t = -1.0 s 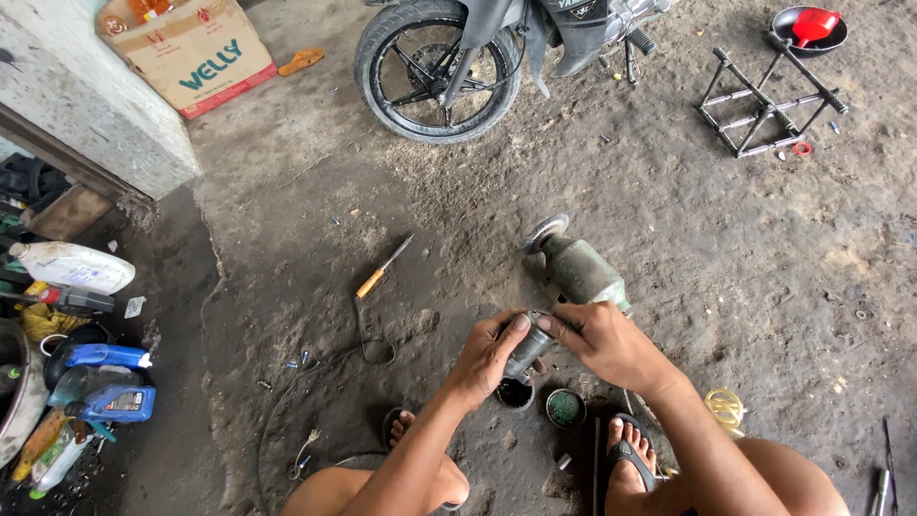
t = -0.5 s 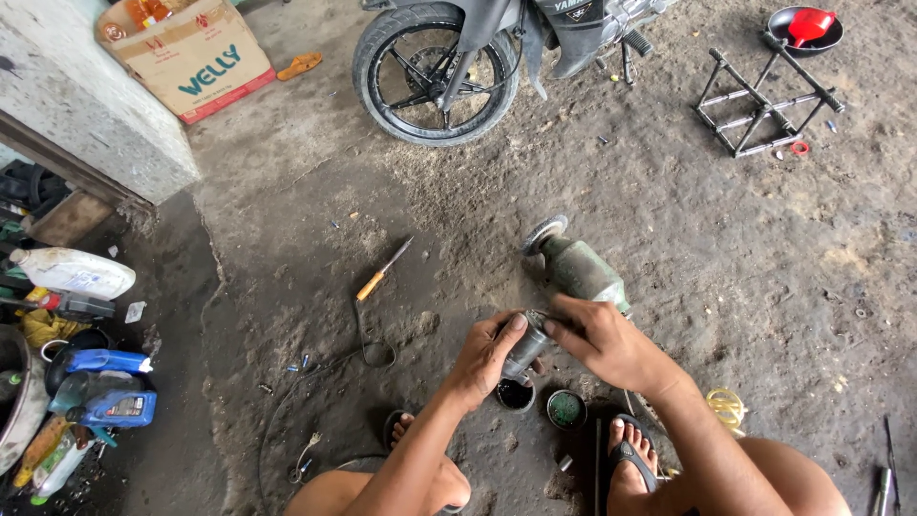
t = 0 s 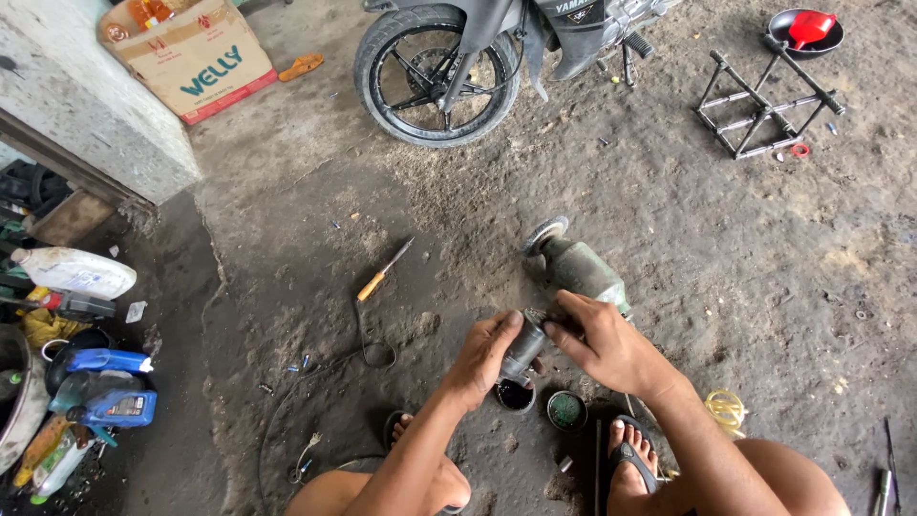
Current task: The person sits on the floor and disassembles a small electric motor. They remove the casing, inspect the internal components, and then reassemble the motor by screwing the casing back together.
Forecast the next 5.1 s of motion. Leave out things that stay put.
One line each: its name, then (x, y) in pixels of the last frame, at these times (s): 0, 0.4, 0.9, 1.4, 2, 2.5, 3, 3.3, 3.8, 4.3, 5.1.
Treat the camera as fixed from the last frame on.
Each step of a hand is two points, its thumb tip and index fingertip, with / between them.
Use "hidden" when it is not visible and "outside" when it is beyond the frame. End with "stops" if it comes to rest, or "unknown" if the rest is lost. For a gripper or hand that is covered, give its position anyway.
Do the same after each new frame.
small grey cylindrical electric motor: (523, 348) (521, 337) (524, 335) (524, 335) (520, 329) (519, 331) (521, 333) (516, 330) (519, 330) (527, 339) (511, 310)
left hand: (525, 314)/(543, 331) (491, 297)/(540, 314) (518, 305)/(535, 327) (523, 310)/(538, 319) (513, 308)/(538, 314) (511, 310)/(536, 314) (516, 314)/(535, 315) (503, 313)/(526, 311) (521, 332)/(524, 309) (530, 341)/(533, 321) (509, 296)/(444, 255)
right hand: (554, 333)/(567, 339) (550, 324)/(561, 331) (550, 326)/(561, 343) (545, 323)/(558, 337) (549, 335)/(561, 335) (542, 334)/(548, 334) (542, 333)/(553, 334) (537, 338)/(543, 334) (542, 321)/(545, 309) (539, 331)/(540, 326) (528, 317)/(528, 294)

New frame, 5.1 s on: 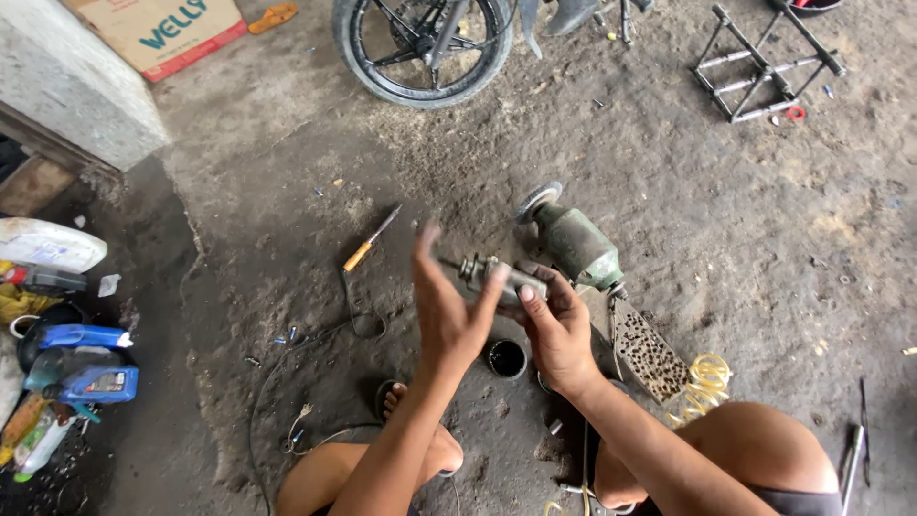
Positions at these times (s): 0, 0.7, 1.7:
small grey cylindrical electric motor: (504, 282) (419, 293) (416, 295)
left hand: (503, 268)/(435, 225) (365, 243)/(412, 246) (370, 251)/(412, 249)
right hand: (522, 289)/(521, 265) (548, 363)/(560, 344) (510, 394)/(524, 366)

